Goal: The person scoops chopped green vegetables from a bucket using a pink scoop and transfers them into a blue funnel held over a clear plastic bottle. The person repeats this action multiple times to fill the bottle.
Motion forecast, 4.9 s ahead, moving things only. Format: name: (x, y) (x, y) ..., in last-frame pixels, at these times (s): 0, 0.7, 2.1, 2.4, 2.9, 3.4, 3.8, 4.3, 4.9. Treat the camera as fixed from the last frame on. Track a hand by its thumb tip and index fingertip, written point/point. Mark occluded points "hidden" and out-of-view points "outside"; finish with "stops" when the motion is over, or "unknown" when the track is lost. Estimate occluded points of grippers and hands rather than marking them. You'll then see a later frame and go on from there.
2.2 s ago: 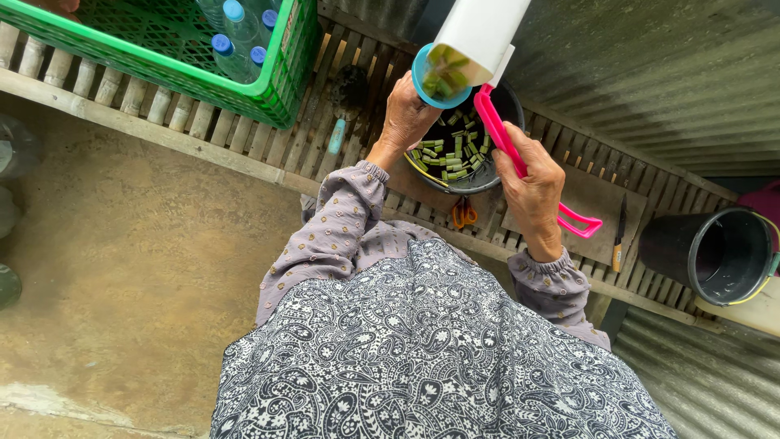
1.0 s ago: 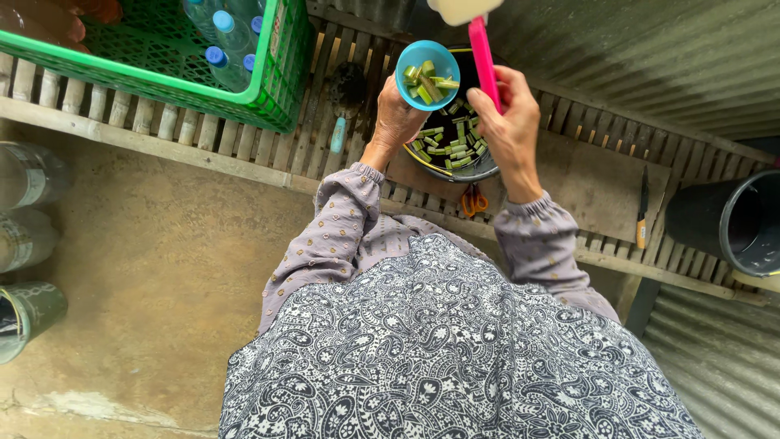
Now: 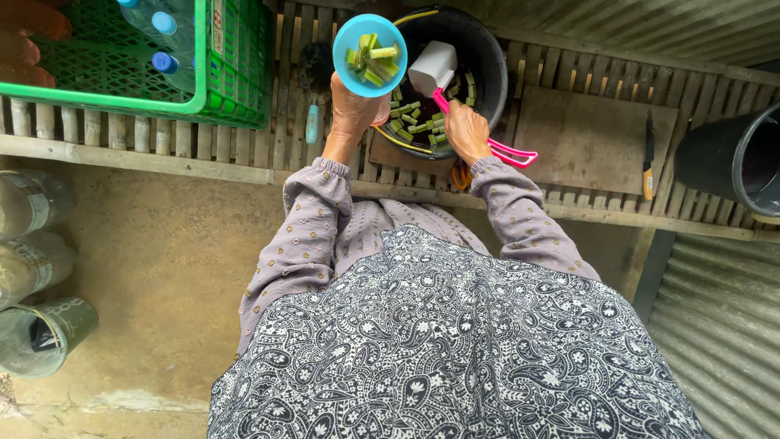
white scoop with pink handle: (435, 76) outside outside outside outside outside stops
blue funnel: (369, 55) (382, 32) stops
left hand: (392, 70)/(384, 60) (396, 49)/(384, 35) (396, 51)/(392, 41) (396, 51)/(389, 43) (396, 50)/(390, 42) (400, 50)/(392, 44) (398, 49)/(386, 42) stops
right hand: (450, 112)/(455, 114) (511, 91)/(506, 70) (466, 92)/(471, 51) (462, 93)/(469, 54) (462, 96)/(468, 58) stops

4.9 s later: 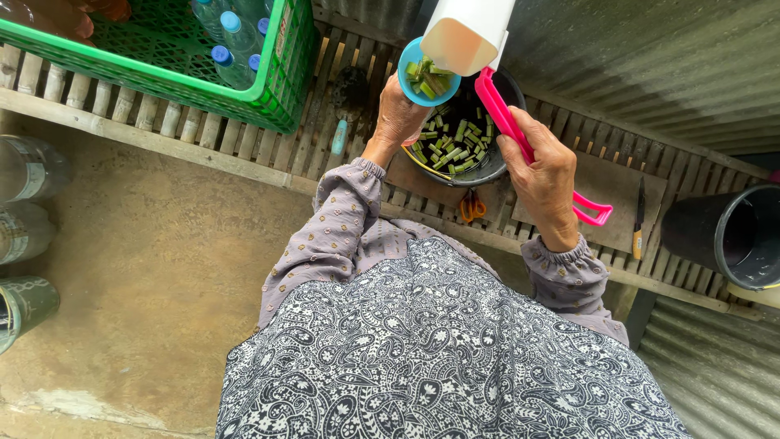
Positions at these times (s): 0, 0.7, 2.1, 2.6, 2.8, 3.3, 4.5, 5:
white scoop with pink handle: (469, 46) (470, 45) (447, 118) (451, 113) (471, 103) (511, 45) (473, 37) (472, 39)
blue funnel: (428, 74) (429, 75) (412, 89) (418, 83) (420, 73) (429, 66) (436, 71) (437, 72)
left hand: (441, 88)/(431, 79) (440, 88)/(431, 80) (429, 105)/(422, 94) (432, 101)/(420, 86) (434, 93)/(425, 81) (438, 81)/(432, 71) (446, 86)/(438, 81) (445, 87)/(439, 79)
right hand: (502, 138)/(512, 107) (502, 137)/(515, 106) (460, 153)/(461, 153) (465, 151)/(464, 143) (494, 153)/(489, 143) (538, 149)/(540, 122) (503, 142)/(514, 108) (503, 142)/(515, 110)

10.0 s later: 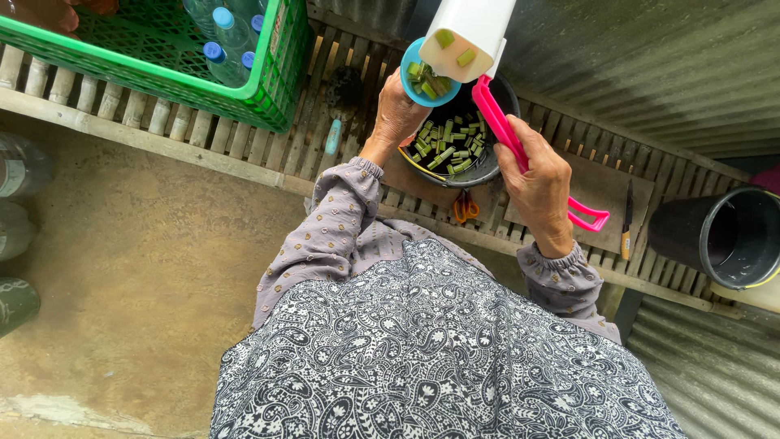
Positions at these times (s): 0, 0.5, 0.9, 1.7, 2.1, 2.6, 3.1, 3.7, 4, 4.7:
white scoop with pink handle: (469, 48) (468, 48) (470, 49) (465, 49) (464, 49) (463, 50) (516, 56) (447, 113) (453, 110) (493, 45)
left hand: (443, 87)/(431, 84) (443, 87)/(431, 85) (440, 87)/(431, 83) (439, 87)/(429, 81) (439, 86)/(429, 83) (441, 86)/(431, 84) (434, 88)/(429, 78) (431, 101)/(423, 86) (428, 99)/(424, 89) (440, 89)/(433, 82)
right hand: (498, 144)/(511, 114) (496, 147)/(509, 117) (500, 145)/(512, 117) (495, 146)/(508, 118) (495, 147)/(508, 118) (495, 147)/(508, 119) (522, 143)/(529, 120) (455, 151)/(458, 151) (466, 150)/(465, 142) (519, 146)/(523, 119)

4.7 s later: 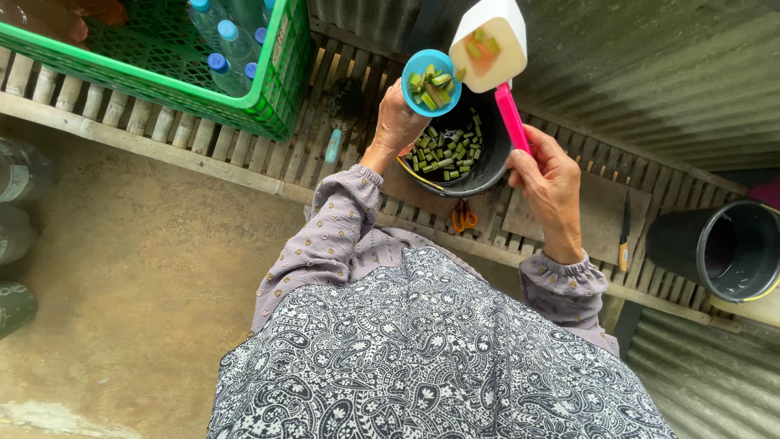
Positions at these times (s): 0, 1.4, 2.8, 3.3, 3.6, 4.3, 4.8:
white scoop with pink handle: (490, 55) (471, 56) (467, 59) stops
right hand: (516, 151)/(520, 125) (496, 151)/(508, 120) stops

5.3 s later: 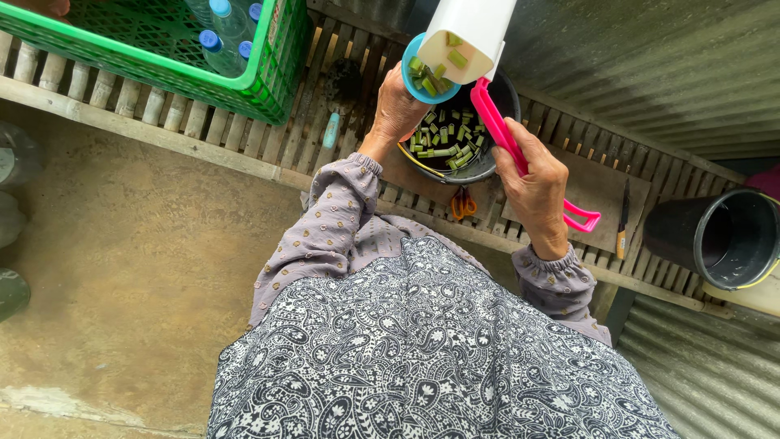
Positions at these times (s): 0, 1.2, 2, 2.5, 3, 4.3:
white scoop with pink handle: (468, 48) (471, 46) (495, 52) (462, 123) (458, 120) (469, 39)
blue funnel: (430, 72) (430, 70) (428, 66) (413, 82) (410, 79) (431, 72)
left hand: (445, 85)/(433, 79) (442, 83)/(433, 77) (440, 84)/(430, 74) (426, 96)/(418, 85) (424, 99)/(419, 88) (442, 90)/(433, 79)
right hand: (496, 148)/(509, 118) (497, 146)/(512, 115) (515, 147)/(525, 118) (477, 161)/(475, 154) (469, 156)/(468, 151) (496, 148)/(507, 114)

